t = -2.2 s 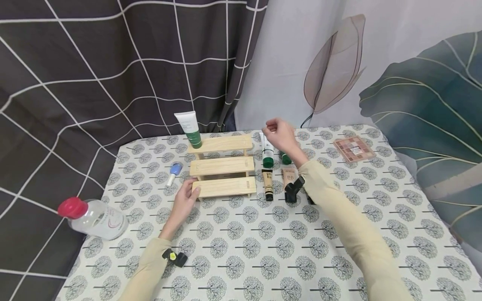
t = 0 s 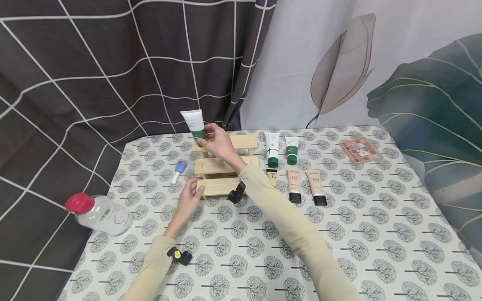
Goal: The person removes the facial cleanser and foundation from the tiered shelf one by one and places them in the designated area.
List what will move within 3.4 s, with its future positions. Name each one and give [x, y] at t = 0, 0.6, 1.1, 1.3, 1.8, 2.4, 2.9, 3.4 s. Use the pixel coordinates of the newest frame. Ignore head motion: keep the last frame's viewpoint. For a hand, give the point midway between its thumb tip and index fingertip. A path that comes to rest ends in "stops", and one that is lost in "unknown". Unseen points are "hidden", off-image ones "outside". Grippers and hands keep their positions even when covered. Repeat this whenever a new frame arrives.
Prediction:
white and green facial cleanser tube: [195, 126] [205, 123] [226, 116] [236, 113] [266, 110] [291, 117] [308, 126] [313, 140]
right hand: [203, 134] [210, 130] [228, 124] [239, 122] [268, 119] [293, 126] [312, 134] [320, 145]

